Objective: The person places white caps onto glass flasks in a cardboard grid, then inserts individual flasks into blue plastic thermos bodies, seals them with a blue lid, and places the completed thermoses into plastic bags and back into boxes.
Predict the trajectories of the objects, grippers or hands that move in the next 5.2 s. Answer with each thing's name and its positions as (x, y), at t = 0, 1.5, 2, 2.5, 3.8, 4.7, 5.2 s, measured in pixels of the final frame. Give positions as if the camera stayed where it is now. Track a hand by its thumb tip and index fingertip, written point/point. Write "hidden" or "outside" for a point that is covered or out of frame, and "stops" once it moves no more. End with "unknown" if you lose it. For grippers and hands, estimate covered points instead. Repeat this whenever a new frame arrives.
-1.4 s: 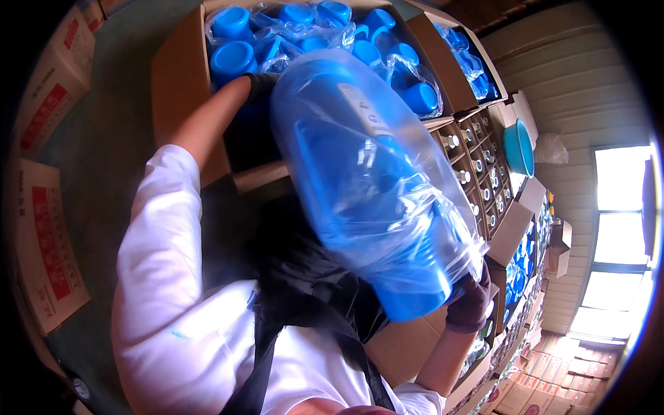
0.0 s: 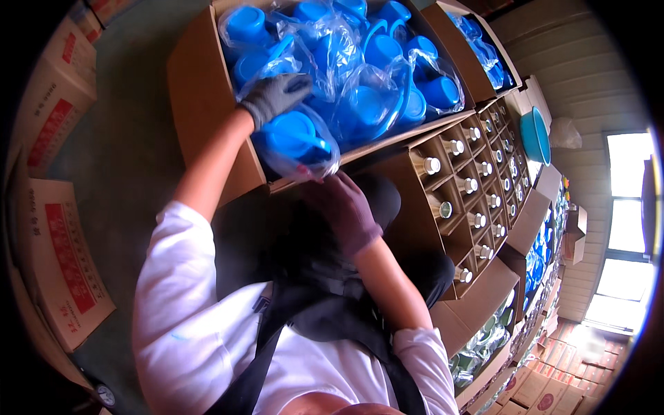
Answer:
blue plastic thermos: (257, 68) (398, 284) (379, 281) (377, 289) (391, 298) (419, 252) (448, 276)
clear plastic bag: (270, 66) (409, 286) (318, 66) (408, 164) (408, 129) stops
round blue thermos base lid: hidden (392, 212) (347, 186) (350, 182) (365, 166) (440, 126) (493, 235)
left hand: (306, 88)/(305, 74) (365, 199)/(366, 158) outside (400, 189)/(417, 133) (361, 173)/(366, 155) (434, 111)/(416, 102) (490, 228)/(498, 214)
right hand: (330, 176)/(321, 170) (427, 334)/(439, 315) (420, 342)/(421, 333) (428, 340)/(440, 335) (413, 371)/(429, 347) (417, 335)/(454, 324) (463, 317)/(463, 290)

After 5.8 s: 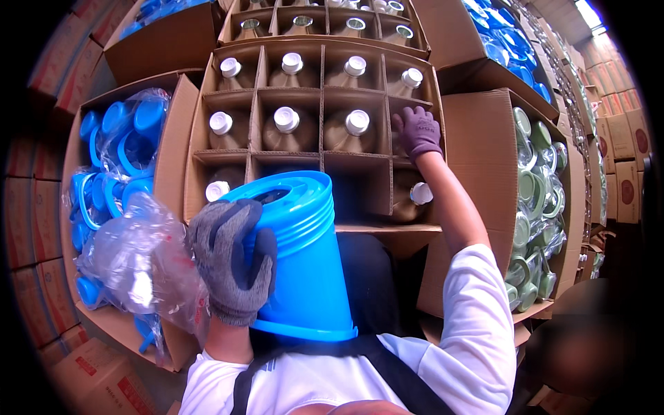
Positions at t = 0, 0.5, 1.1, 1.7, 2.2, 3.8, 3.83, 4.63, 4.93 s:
blue plastic thermos: (296, 265) (286, 243) (288, 217) (272, 282) (243, 338) (251, 348) (256, 335) (263, 316) (263, 316)
round blue thermos base lid: (275, 199) (264, 168) (257, 146) (242, 219) (174, 304) (211, 233) (219, 231) (212, 239) (176, 146)
left hand: (263, 234)/(253, 212) (224, 199)/(224, 192) (232, 177)/(232, 160) (187, 272)/(197, 258) (143, 353)/(140, 331) (201, 305)/(155, 249) (201, 286)/(171, 241) (105, 297)/(99, 209) (146, 181)/(104, 133)
right hand: (395, 118)/(406, 116) (377, 17)/(384, 10) (357, 15)/(362, 14) (328, 43)/(338, 18) (291, 188)/(279, 163) (312, 142)/(246, 139) (307, 159)/(254, 155) (357, 203)/(313, 124) (294, 95)/(239, 83)

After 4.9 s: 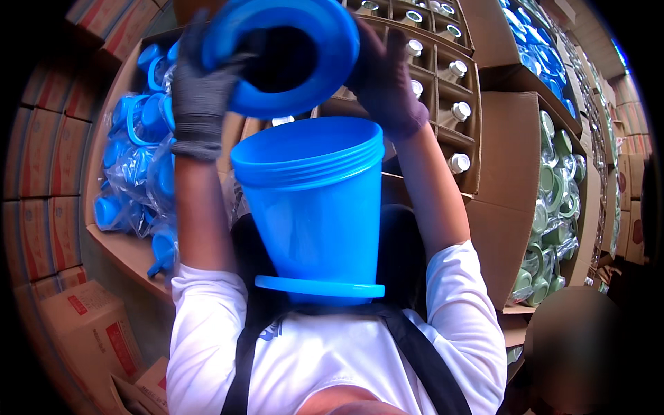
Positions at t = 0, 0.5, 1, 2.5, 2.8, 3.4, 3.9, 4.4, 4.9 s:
blue plastic thermos: (316, 218) (316, 218) (316, 218) (316, 218) (316, 218) (358, 236) (358, 239) (354, 231) (349, 235)
round blue thermos base lid: (280, 54) (207, 92) (202, 41) (286, 20) (354, 80) (363, 125) (361, 135) (358, 134) (350, 137)
silvered glass flask: hidden hidden outside (371, 162) (371, 162) hidden hidden hidden hidden
left hand: (245, 72)/(215, 27) (238, 99)/(275, 84) (284, 11)/(308, 1) (208, 43)/(182, 19) (253, 136)/(279, 46) (323, 193)/(331, 123) (273, 139)/(301, 87) (278, 135)/(303, 78) (271, 128)/(287, 93)
right hand: (387, 40)/(335, 29) (363, 140)/(361, 124) unknown

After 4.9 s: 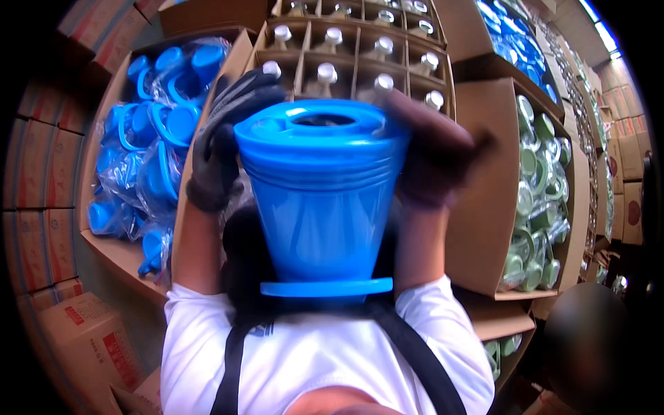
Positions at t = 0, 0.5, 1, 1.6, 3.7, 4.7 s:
blue plastic thermos: (324, 218) (340, 247) (326, 332) (393, 284) (407, 272) (407, 272)
clear plastic bag: (237, 197) (237, 197) (237, 197) (237, 197) (383, 50) (336, 51)
round blue thermos base lid: (322, 127) (373, 139) (354, 279) (456, 232) (457, 208) (457, 208)
left hand: (241, 116)/(258, 87) (328, 183)/(330, 117) (286, 141)/(321, 123) (369, 304)/(358, 240) (329, 150)/(300, 81) (343, 85)/(341, 60)
right hand: (478, 124)/(414, 94) (414, 89)/(351, 76) (417, 303)/(349, 276) (467, 190)/(481, 195) outside (357, 103)/(348, 83)

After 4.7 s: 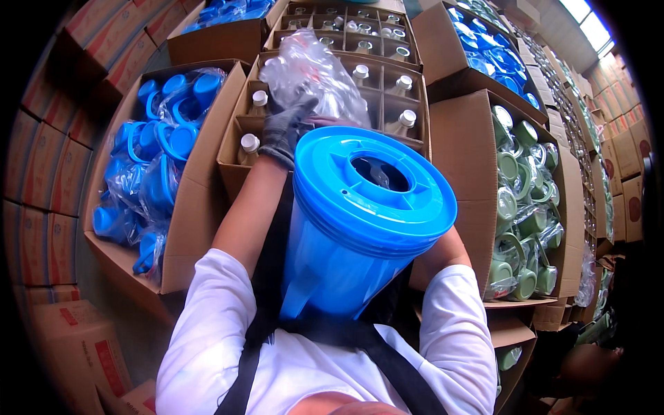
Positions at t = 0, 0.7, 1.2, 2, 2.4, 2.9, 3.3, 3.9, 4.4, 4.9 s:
blue plastic thermos: (348, 249) (348, 249) (348, 249) (223, 239) (170, 228) (185, 105) (194, 118) (137, 204) (112, 218) (94, 224)
clear plastic bag: (314, 83) (344, 182) (299, 164) (251, 167) (182, 149) (172, 103) (217, 106) (147, 187) (123, 209) (115, 223)
round blue thermos base lid: (376, 185) (376, 185) (376, 185) (163, 170) (122, 133) (126, 120) (117, 129) hidden hidden hidden
left hand: (311, 109)/(312, 88) (280, 263)/(272, 215) (230, 259)/(204, 225) (237, 278)/(215, 254) (163, 283)/(122, 252) (156, 218)/(152, 216) (160, 202)/(161, 198) (144, 205)/(147, 202) (142, 220)/(141, 217) (122, 206)/(114, 204)
right hand: (326, 125)/(319, 108) (359, 298)/(359, 265) (349, 223)/(380, 188) (331, 307)/(330, 284) (285, 235)/(283, 208) (258, 166)/(244, 148) (245, 185)/(231, 189) (172, 214)/(172, 205) (145, 209)/(147, 209) (132, 224)/(124, 223)

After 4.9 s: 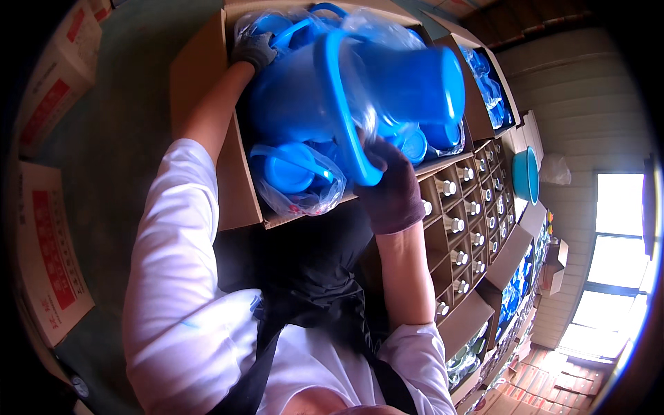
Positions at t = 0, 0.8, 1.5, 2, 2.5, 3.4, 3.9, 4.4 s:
blue plastic thermos: (348, 93) (314, 69) (343, 54) stops
blue plastic thermos: (268, 26) (268, 26) (274, 12) (370, 128) (380, 281) (401, 308) (412, 302) (406, 290)
clear plastic bag: (311, 93) (280, 82) (339, 67) stops
clear plastic bag: (249, 27) (249, 27) (281, 30) (349, 118) (393, 283) (380, 237) stops
left hand: (278, 50)/(271, 35) (272, 55)/(269, 43) (277, 25)/(272, 12) (391, 266)/(413, 238) (355, 181)/(354, 156) (434, 211)/(432, 172) (449, 216)/(438, 177) (442, 204)/(434, 164)
right hand: (358, 160)/(355, 146) (323, 96)/(301, 87) (404, 222)/(390, 204) (439, 203)/(434, 181) (403, 360)/(404, 344) (400, 371)/(410, 373) (385, 367)/(422, 369) (414, 360)/(402, 349)

